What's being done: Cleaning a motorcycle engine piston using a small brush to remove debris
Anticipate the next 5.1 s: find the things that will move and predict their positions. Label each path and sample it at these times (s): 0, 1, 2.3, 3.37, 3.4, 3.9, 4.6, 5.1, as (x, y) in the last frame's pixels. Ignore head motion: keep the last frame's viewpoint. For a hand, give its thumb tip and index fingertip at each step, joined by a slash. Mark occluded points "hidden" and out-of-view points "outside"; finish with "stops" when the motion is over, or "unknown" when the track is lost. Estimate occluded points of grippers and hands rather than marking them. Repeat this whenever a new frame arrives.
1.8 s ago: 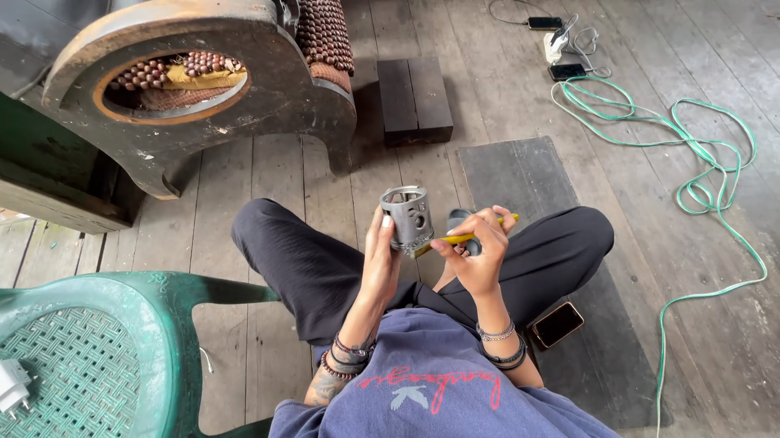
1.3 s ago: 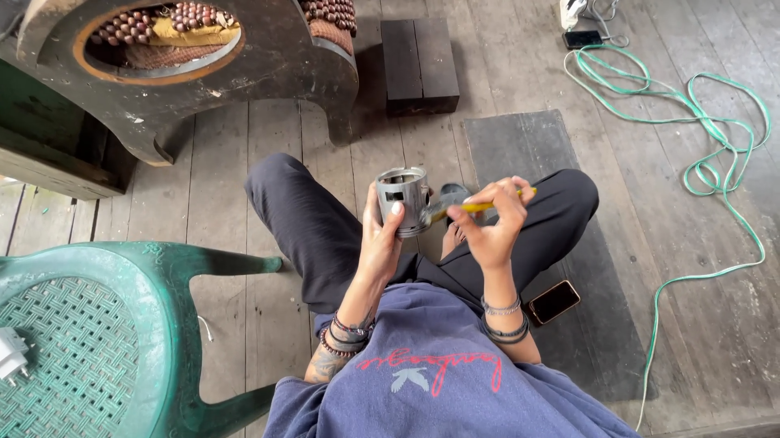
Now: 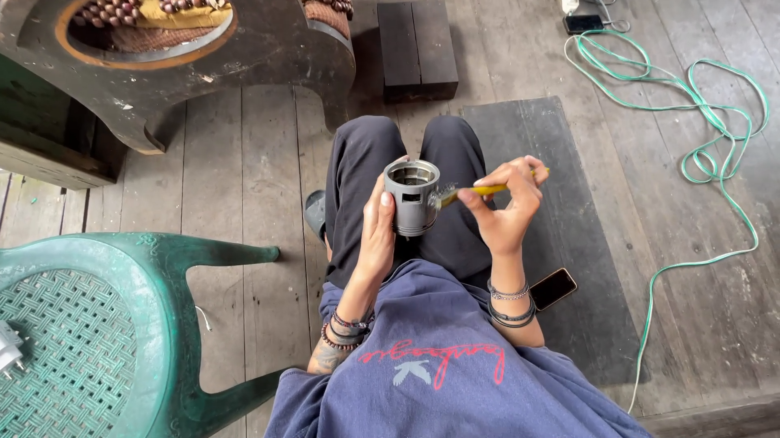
gray metal piston: (412, 197) (421, 202) (419, 198) (419, 200) (419, 198) (421, 202) (419, 207) (421, 213)
small yellow-handled brush: (487, 190) (485, 203) (490, 199) (492, 199) (491, 198) (495, 195) (486, 204) (487, 206)
left hand: (393, 190)/(402, 159) (401, 200)/(410, 163) (412, 206)/(402, 160) (409, 204)/(403, 159) (408, 205)/(403, 160) (403, 203)/(411, 161) (395, 204)/(415, 165) (394, 205)/(421, 168)
right hand: (452, 189)/(478, 187) (452, 205)/(477, 200) (457, 199)/(485, 197) (460, 197)/(484, 193) (459, 199)/(483, 194) (467, 196)/(488, 191) (459, 205)/(480, 200) (462, 209)/(481, 202)

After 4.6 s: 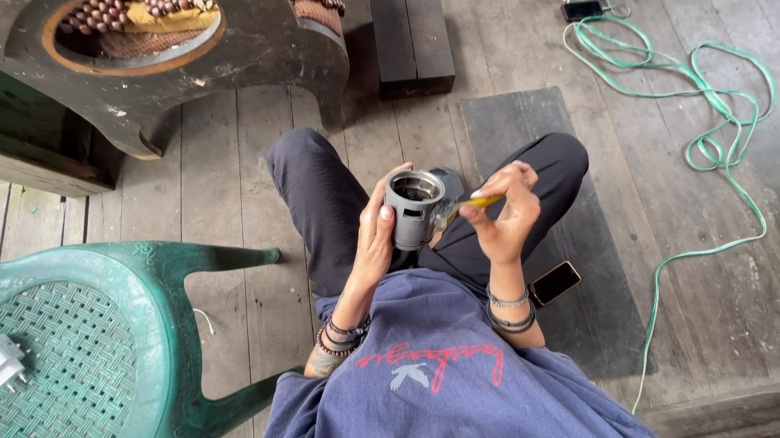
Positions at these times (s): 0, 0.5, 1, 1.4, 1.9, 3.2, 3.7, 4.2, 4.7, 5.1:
small yellow-handled brush: (481, 203) (482, 205) (486, 200) (478, 209) (483, 200) (471, 214) (476, 208) (475, 206) (466, 213) (475, 206)
left hand: (388, 205)/(408, 165) (387, 207)/(414, 168) (383, 209)/(412, 171) (382, 208)/(408, 168) (398, 209)/(397, 163) (393, 206)/(393, 163) stops
right hand: (453, 205)/(475, 199) (456, 209)/(476, 201) (465, 202)/(477, 197) (455, 214)/(472, 205) (454, 206)/(476, 198) (441, 218)/(466, 211) (448, 210)/(469, 206) (446, 210)/(467, 206) (434, 219)/(459, 211) (446, 211)/(466, 205)

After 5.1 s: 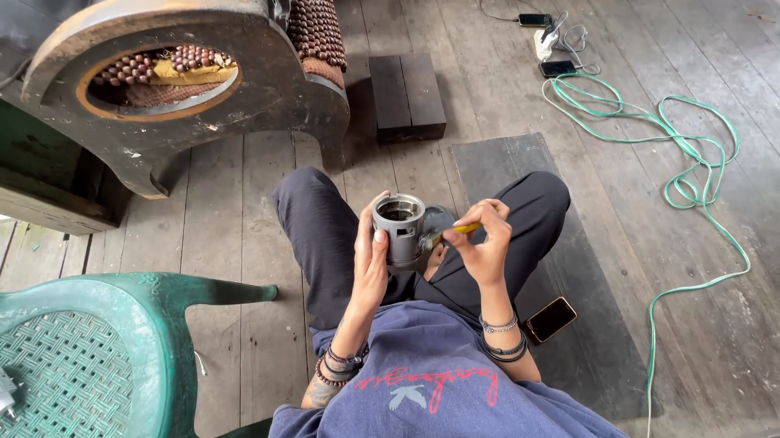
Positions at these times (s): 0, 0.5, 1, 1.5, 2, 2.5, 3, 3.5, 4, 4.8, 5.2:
gray metal piston: (399, 229) (400, 232) (401, 233) (400, 233) (402, 230) (391, 228) (394, 232) (394, 229) (394, 232) (401, 244) (438, 244)
small yellow-handled brush: (464, 229) (455, 244) (465, 233) (460, 236) (459, 238) (461, 232) (455, 238) (456, 230) (451, 240) (461, 234) (512, 220)
left hand: (381, 228)/(387, 193) (382, 231)/(389, 196) (384, 231)/(391, 197) (383, 231)/(389, 197) (388, 230)/(389, 196) (404, 236)/(383, 195) (367, 220)/(374, 192) (382, 223)/(384, 192) (387, 227)/(382, 197) (380, 228)/(402, 207) (422, 238)/(443, 207)
right hand: (438, 233)/(456, 229) (428, 252)/(447, 243) (439, 239)/(458, 233) (432, 245)/(453, 236) (432, 245)/(454, 238) (429, 239)/(453, 233) (422, 247)/(448, 239) (426, 238)/(451, 231) (415, 249)/(440, 242) (435, 235)/(454, 233) (471, 234)/(501, 222)

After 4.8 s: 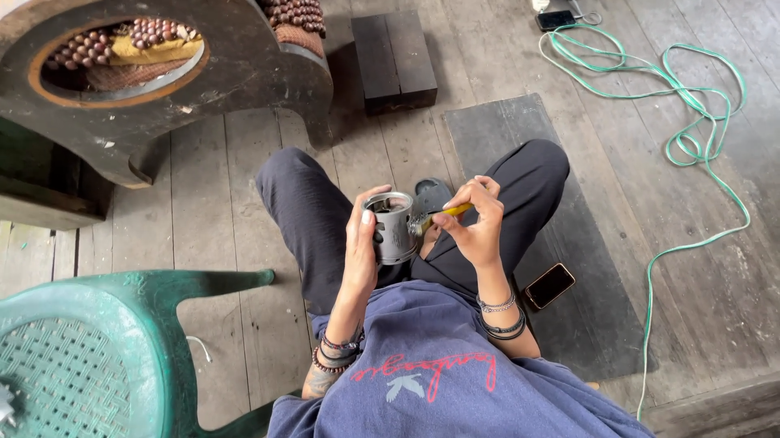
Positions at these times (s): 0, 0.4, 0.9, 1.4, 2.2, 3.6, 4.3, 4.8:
gray metal piston: (391, 226) (430, 224) (485, 248) (483, 256) (469, 254) (446, 235) (369, 161) (335, 76)
small yellow-handled brush: (453, 212) (506, 195) (591, 220) (587, 244) (561, 240) (518, 224) (417, 98) (393, 25)
left hand: (368, 211)/(390, 187) (412, 220)/(434, 185) (475, 223)/(509, 214) (469, 213)/(521, 229) (451, 212)/(503, 224) (427, 201)/(472, 205) (342, 127)/(388, 125) (296, 37)/(344, 41)
right hand: (426, 215)/(447, 211) (464, 212)/(495, 198) (532, 232)/(574, 228) (531, 244)/(585, 245) (508, 252)/(564, 244) (453, 248)/(505, 233) (371, 137)/(411, 114) (354, 53)/(382, 35)

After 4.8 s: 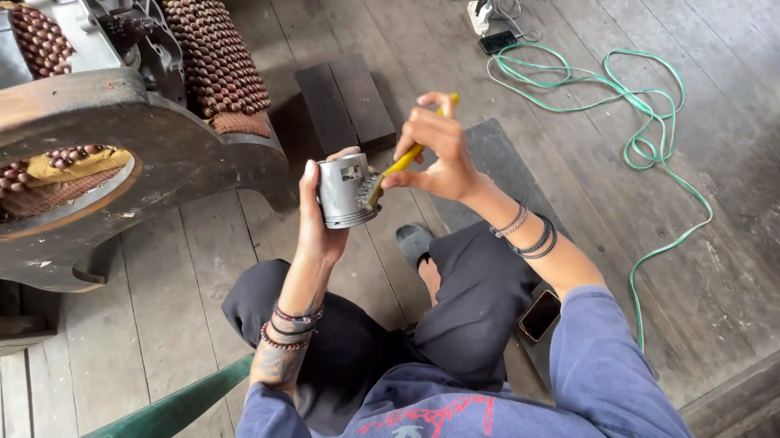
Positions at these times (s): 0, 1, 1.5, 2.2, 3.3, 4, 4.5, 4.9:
gray metal piston: (346, 190) (325, 159) (336, 149) (341, 141) (342, 155) (363, 223) (358, 247) (360, 250)
small yellow-handled brush: (411, 153) (375, 112) (391, 117) (400, 108) (404, 112) (397, 198) (402, 251) (401, 262)
left hand: (303, 163)/(349, 148) (285, 141)/(315, 121) (302, 130)/(324, 119) (323, 130)/(331, 114) (321, 137)/(331, 133) (370, 224)/(352, 223) (364, 254)/(345, 241) (365, 260)/(352, 244)
right hand: (374, 190)/(397, 159) (338, 138)/(368, 120) (357, 137)/(388, 127) (363, 130)/(395, 118) (372, 125)/(400, 120) (408, 199)/(406, 196) (397, 250)/(401, 240) (394, 263)/(401, 253)

